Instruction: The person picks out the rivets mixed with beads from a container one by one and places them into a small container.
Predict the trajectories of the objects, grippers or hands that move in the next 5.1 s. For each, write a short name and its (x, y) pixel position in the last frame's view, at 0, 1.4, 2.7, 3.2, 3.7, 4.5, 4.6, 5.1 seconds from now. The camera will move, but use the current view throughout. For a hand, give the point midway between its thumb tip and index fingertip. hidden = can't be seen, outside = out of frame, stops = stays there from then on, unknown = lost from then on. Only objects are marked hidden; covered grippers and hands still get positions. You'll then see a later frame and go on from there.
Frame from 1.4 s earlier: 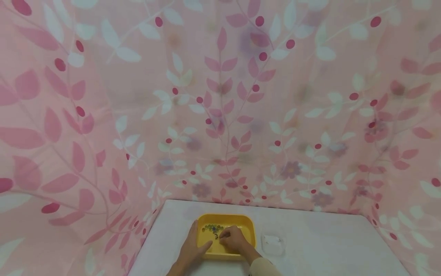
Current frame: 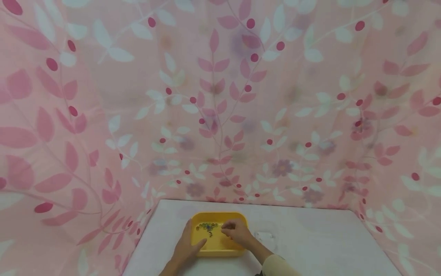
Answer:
small metal rivet: (222, 230) (252, 220) (276, 223) (269, 227) (269, 230) (268, 231) (268, 231) (266, 237)
right hand: (219, 232) (251, 220) (275, 224) (269, 227) (268, 229) stops

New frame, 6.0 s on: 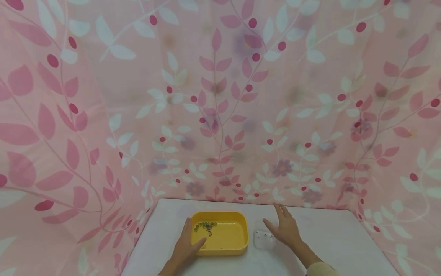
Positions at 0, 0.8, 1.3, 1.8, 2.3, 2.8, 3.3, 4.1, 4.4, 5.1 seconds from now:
right hand: (268, 213) (250, 213) (245, 213) (244, 215) (239, 215) (239, 216) (236, 220) (224, 223) (221, 224) (213, 225)

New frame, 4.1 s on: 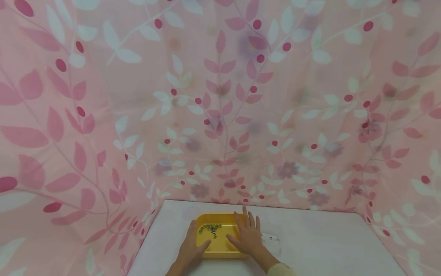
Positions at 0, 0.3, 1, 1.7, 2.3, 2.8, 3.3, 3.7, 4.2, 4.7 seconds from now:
right hand: (229, 225) (226, 226) (217, 227) (213, 235) (211, 238) (211, 239) (212, 239) (212, 240) (214, 240) (216, 239)

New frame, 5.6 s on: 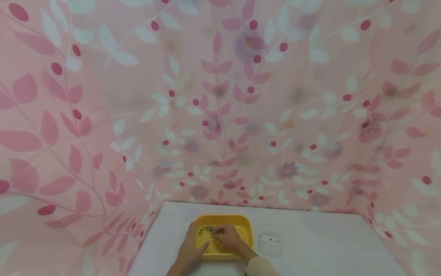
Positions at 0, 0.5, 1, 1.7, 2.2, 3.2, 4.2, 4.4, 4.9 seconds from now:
small metal rivet: (212, 235) (218, 233) (224, 224) (236, 223) (248, 224) (258, 224) (269, 225) (269, 225) (273, 228)
right hand: (211, 237) (216, 233) (222, 225) (233, 224) (245, 223) (257, 225) (269, 226) (269, 226) (273, 229)

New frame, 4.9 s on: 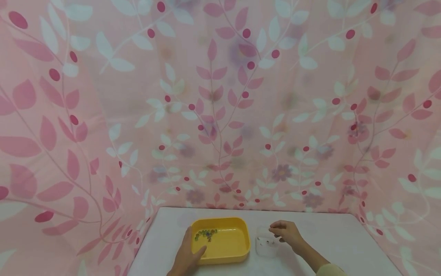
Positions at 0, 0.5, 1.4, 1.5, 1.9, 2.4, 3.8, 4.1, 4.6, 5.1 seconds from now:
right hand: (270, 230) (269, 233) (268, 234) (269, 234) (269, 233) (269, 234) (269, 230) (271, 221) (264, 220) (257, 221)

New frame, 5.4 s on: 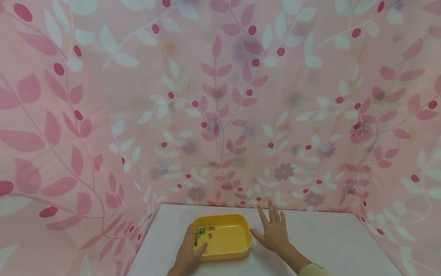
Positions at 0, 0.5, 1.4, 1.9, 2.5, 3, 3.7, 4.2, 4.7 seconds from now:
right hand: (253, 220) (247, 220) (241, 224) (238, 226) (232, 229) (227, 228) (218, 232) (216, 230) (211, 237)

